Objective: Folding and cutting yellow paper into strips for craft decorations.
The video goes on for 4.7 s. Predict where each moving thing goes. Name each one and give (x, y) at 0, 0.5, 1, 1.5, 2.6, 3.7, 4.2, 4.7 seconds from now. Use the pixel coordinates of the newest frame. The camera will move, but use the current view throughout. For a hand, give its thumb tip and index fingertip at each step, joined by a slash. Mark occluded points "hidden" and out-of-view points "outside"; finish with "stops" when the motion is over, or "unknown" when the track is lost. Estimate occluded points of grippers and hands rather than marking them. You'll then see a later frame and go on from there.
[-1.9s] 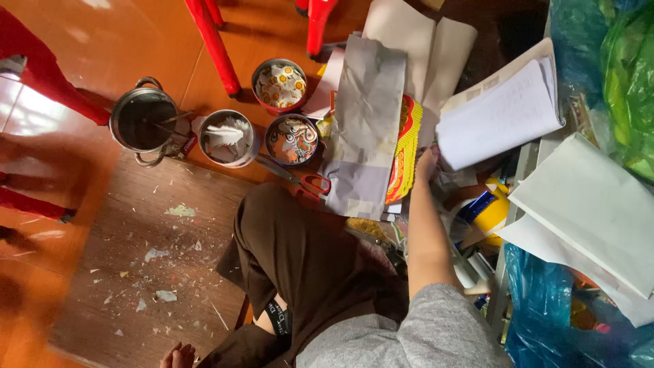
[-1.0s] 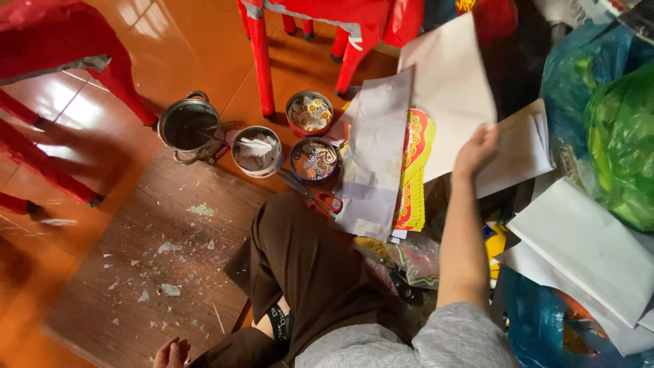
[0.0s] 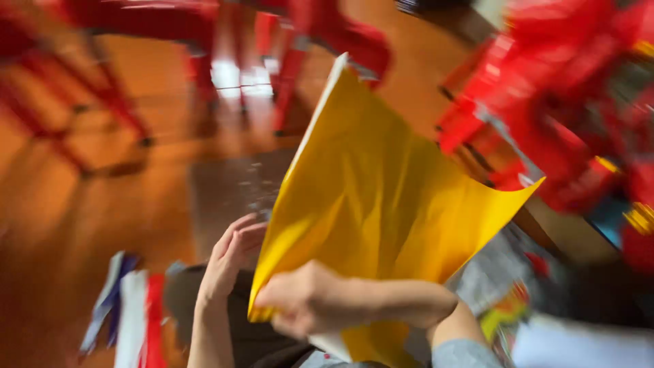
glossy yellow paper with white backing: (373, 204) (230, 318) (230, 291) (242, 298) (235, 302) (234, 314) (237, 319) (233, 321)
left hand: (239, 233)/(255, 219) (139, 276)/(118, 243) (143, 241)/(153, 224) (181, 233)/(186, 211) (171, 247)/(167, 222) (175, 252)/(171, 229) (177, 255)/(172, 234) (183, 254)/(171, 233)
right hand: (273, 312)/(257, 310) outside outside (202, 201)/(190, 188) (185, 208)/(183, 204) (175, 205)/(174, 201) (179, 205)/(182, 200) (179, 211)/(182, 207)

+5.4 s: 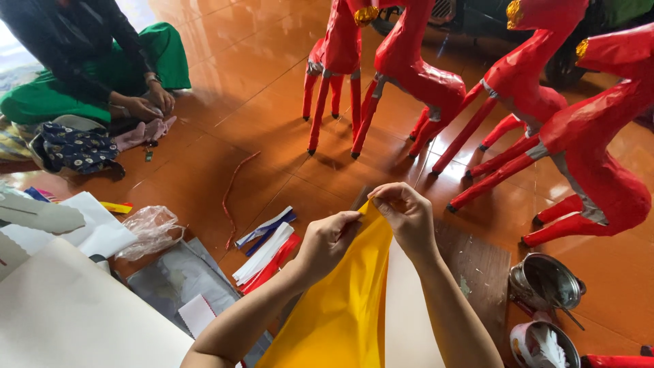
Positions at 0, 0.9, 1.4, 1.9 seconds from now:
glossy yellow paper with white backing: (345, 302) (350, 294) (347, 303) (368, 207)
left hand: (359, 224)/(362, 215) (361, 224)/(371, 218) (362, 226)/(371, 219) (367, 134)/(383, 128)
right hand: (373, 199)/(377, 198) (375, 195)/(373, 184) (375, 192)/(371, 185) (467, 179)/(467, 184)

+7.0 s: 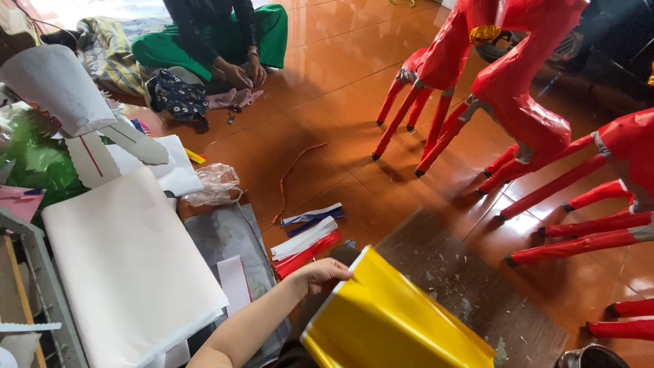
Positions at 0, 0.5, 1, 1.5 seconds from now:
glossy yellow paper with white backing: (393, 319) (479, 305) (561, 263) (443, 299)
left hand: (356, 274)/(354, 276) (420, 193)/(421, 193) (438, 189)/(434, 199) (365, 273)/(358, 273)

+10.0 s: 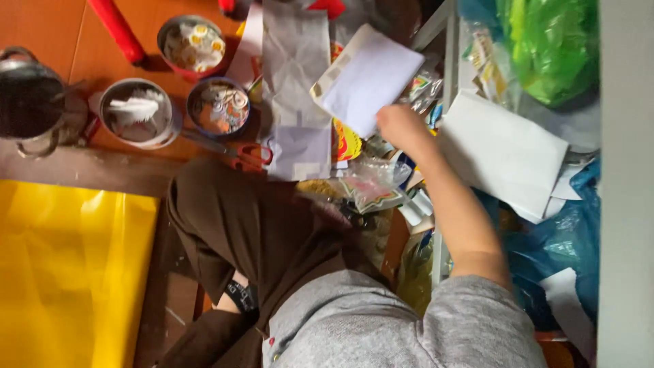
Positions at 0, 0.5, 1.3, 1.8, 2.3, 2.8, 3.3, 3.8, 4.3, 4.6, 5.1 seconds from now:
glossy yellow paper with white backing: (66, 276) (66, 276) (37, 315) (59, 300) (52, 316) (52, 343) outside outside outside outside outside
right hand: (386, 123)/(388, 131) (338, 189)/(346, 175) (154, 202)/(145, 194) (133, 177)/(130, 163) (119, 192)/(122, 178) (89, 226)/(71, 216) (141, 163)/(101, 137) outside outside outside outside

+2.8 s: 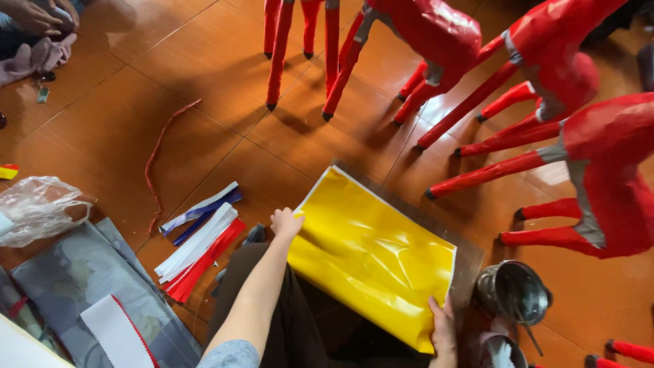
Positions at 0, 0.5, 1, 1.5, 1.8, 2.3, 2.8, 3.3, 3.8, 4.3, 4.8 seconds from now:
glossy yellow paper with white backing: (370, 256) (392, 312) outside outside outside outside outside outside outside outside outside
left hand: (304, 214)/(292, 214) (274, 261)/(292, 233) (278, 320)/(310, 299) outside/(325, 343) outside/(320, 350) (294, 367)/(322, 343) (291, 366)/(314, 342) (291, 366)/(316, 333) outside/(309, 343) (286, 366)/(310, 346) outside/(294, 367)
right hand: (431, 299)/(438, 287) outside/(504, 351) (406, 355)/(402, 341) outside outside outside outside/(332, 365) (340, 365)/outside (336, 363)/(333, 367) outside (321, 363)/outside

